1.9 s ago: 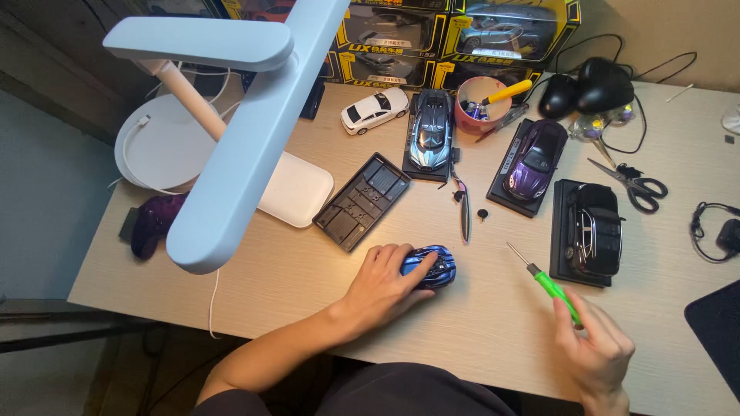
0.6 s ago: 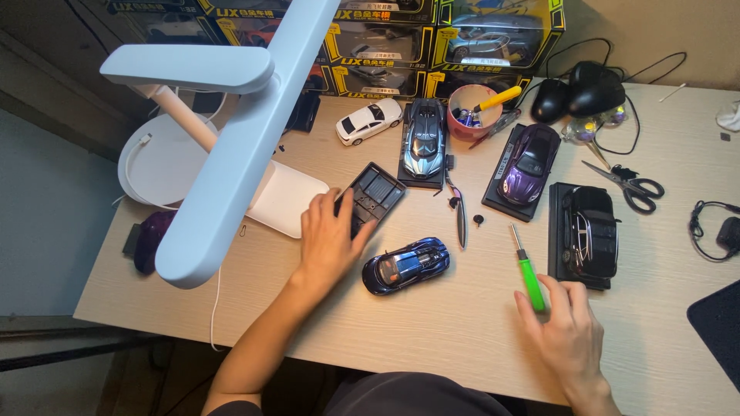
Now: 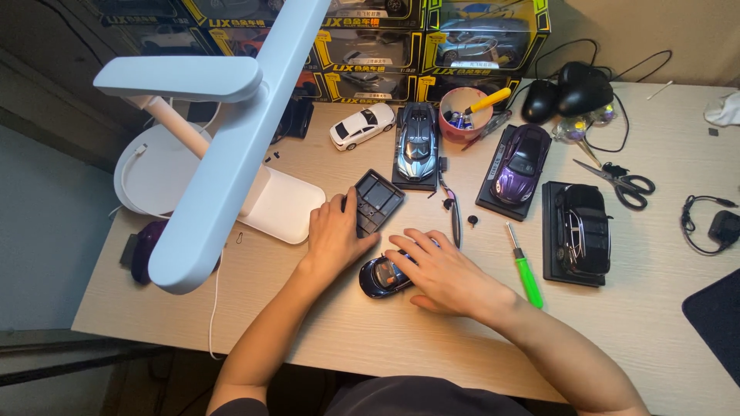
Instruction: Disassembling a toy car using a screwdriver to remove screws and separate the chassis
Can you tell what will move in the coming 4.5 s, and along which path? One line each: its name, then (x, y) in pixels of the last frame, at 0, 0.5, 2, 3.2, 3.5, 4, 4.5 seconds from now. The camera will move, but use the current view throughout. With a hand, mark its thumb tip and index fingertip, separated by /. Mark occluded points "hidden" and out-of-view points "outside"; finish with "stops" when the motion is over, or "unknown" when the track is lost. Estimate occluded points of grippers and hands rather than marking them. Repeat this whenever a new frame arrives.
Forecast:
dark blue toy car: (393, 272) (397, 269) (405, 195) (391, 192) (382, 196) (375, 201) (384, 186)
black plastic display base: (371, 205) (358, 193) (386, 209) (370, 200) (367, 207) (390, 200) (399, 173)
left hand: (377, 239)/(349, 190) (364, 208)/(334, 160) (396, 233)/(387, 183) (384, 203)/(399, 201) (395, 206)/(392, 198) (384, 208)/(381, 196) (378, 196)/(373, 174)
right hand: (416, 302)/(388, 253) (413, 286)/(398, 254) (408, 205)/(405, 161) (387, 220)/(402, 169) (382, 232)/(398, 180) (396, 235)/(404, 175) (392, 219)/(413, 158)

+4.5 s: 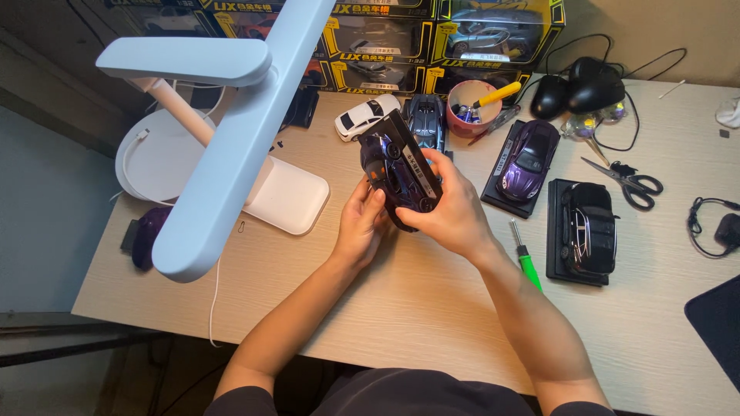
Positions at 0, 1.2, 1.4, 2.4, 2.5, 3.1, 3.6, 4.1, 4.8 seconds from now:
black plastic display base: (407, 166) (370, 191) (375, 196) (393, 207) stops
small black thumb screw: (478, 215) (478, 215) (478, 215) (392, 223) (390, 221) (394, 221) (395, 223) (396, 225) hidden
left hand: (384, 189)/(380, 166) (343, 190)/(390, 175) (344, 193)/(394, 180) (369, 204)/(410, 198) (372, 204)/(411, 200) (383, 207)/(413, 204) (383, 209)/(409, 212) stops
right hand: (399, 213)/(422, 151) (499, 178)/(493, 164) (487, 198)/(481, 190) (401, 225)/(390, 222) (399, 224)/(390, 220) (398, 225)/(398, 220) (399, 220)/(403, 235) (401, 229)/(393, 220) (395, 224)/(394, 219)

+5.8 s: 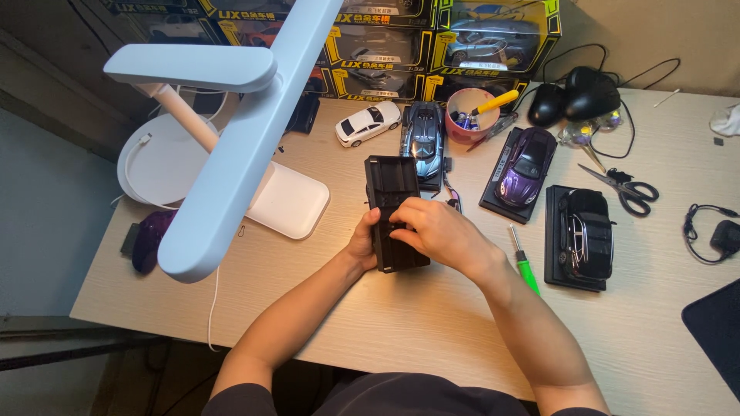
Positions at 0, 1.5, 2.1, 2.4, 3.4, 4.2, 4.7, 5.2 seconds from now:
right hand: (392, 231)/(396, 223) (391, 224)/(409, 230) (397, 232)/(393, 220) (392, 224)/(407, 228) (388, 224)/(408, 232) (387, 225)/(413, 236) (393, 231)/(402, 229) (395, 235)/(392, 227)

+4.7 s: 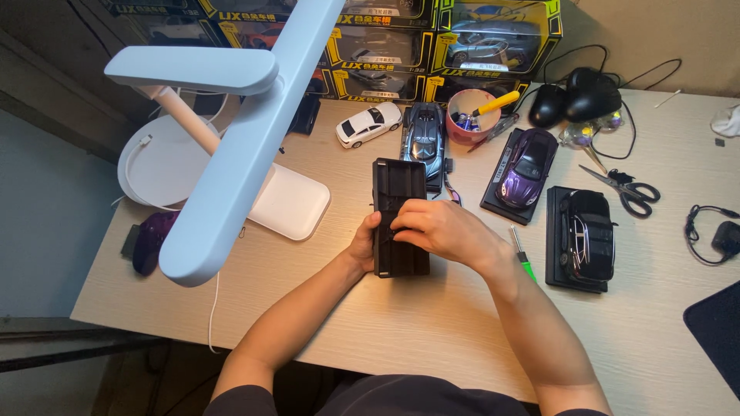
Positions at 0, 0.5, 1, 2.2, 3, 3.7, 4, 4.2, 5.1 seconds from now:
black plastic display base: (400, 217) (401, 219) (401, 219) (402, 221) (402, 219) (402, 223) (404, 226) (406, 231) (409, 244)
left hand: (375, 214)/(410, 220) (380, 215)/(411, 220) (378, 216)/(408, 220) (378, 216)/(413, 219) (377, 215)/(413, 219) (379, 218)/(413, 220) (378, 218)/(411, 224) (379, 220)/(412, 225) (386, 230)/(423, 234)
right hand: (394, 233)/(403, 231) (396, 237)/(393, 229) (390, 233)/(398, 227) (395, 242)/(407, 234) (396, 234)/(400, 226) (400, 236)/(388, 240) (399, 241)/(390, 241) (399, 246)/(389, 247) (395, 256)/(398, 250)

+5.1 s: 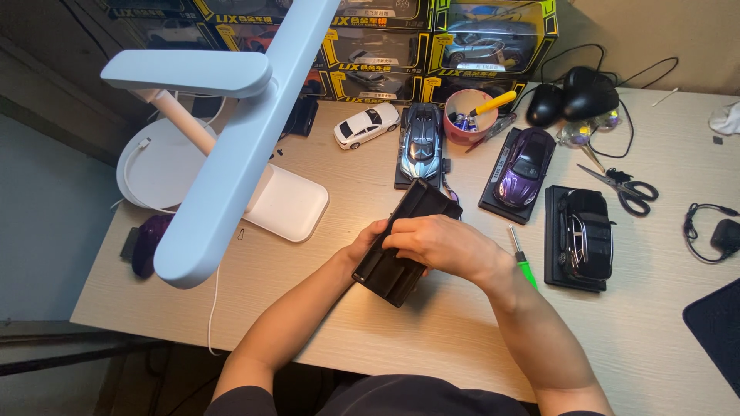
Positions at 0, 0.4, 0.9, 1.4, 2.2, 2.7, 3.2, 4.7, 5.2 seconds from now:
black plastic display base: (406, 244) (401, 229) (377, 201) (390, 208) (401, 220) stops
small black thumb screw: hidden (393, 243) (370, 214) (384, 222) (396, 234) (406, 240) (394, 234) (394, 232) (400, 237)
small black thumb screw: hidden hidden (452, 196) (438, 189) (409, 204) (410, 207) (409, 205) (406, 204) hidden
left hand: (383, 230)/(420, 234) (373, 221)/(419, 221) (343, 193)/(399, 187) (363, 198)/(408, 196) (386, 210)/(417, 210) (398, 221)/(409, 212) (381, 209)/(418, 209) (378, 211)/(412, 210) (383, 215)/(411, 214)
right hand: (392, 257)/(395, 251) (403, 243)/(391, 231) (449, 202)/(449, 192) (444, 190)/(438, 183) (415, 205)/(417, 205) (415, 207)/(415, 207) (417, 217)/(411, 202) (411, 209)/(408, 198) (408, 201)/(408, 194)

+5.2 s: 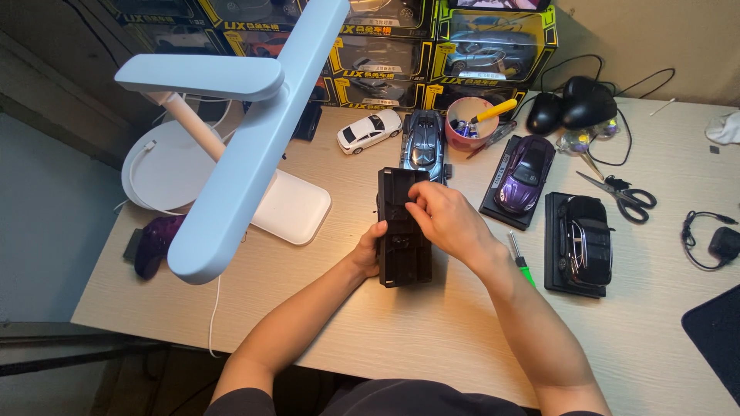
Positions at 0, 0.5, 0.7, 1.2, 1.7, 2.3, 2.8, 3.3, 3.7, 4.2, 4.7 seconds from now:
right hand: (411, 206)/(411, 199) (413, 210)/(417, 210) (411, 209)/(410, 200) (410, 213)/(411, 208) (414, 218)/(411, 205) (416, 213)/(421, 212) (412, 210)/(415, 201) (415, 212)/(424, 216) (412, 217)/(414, 210) stops

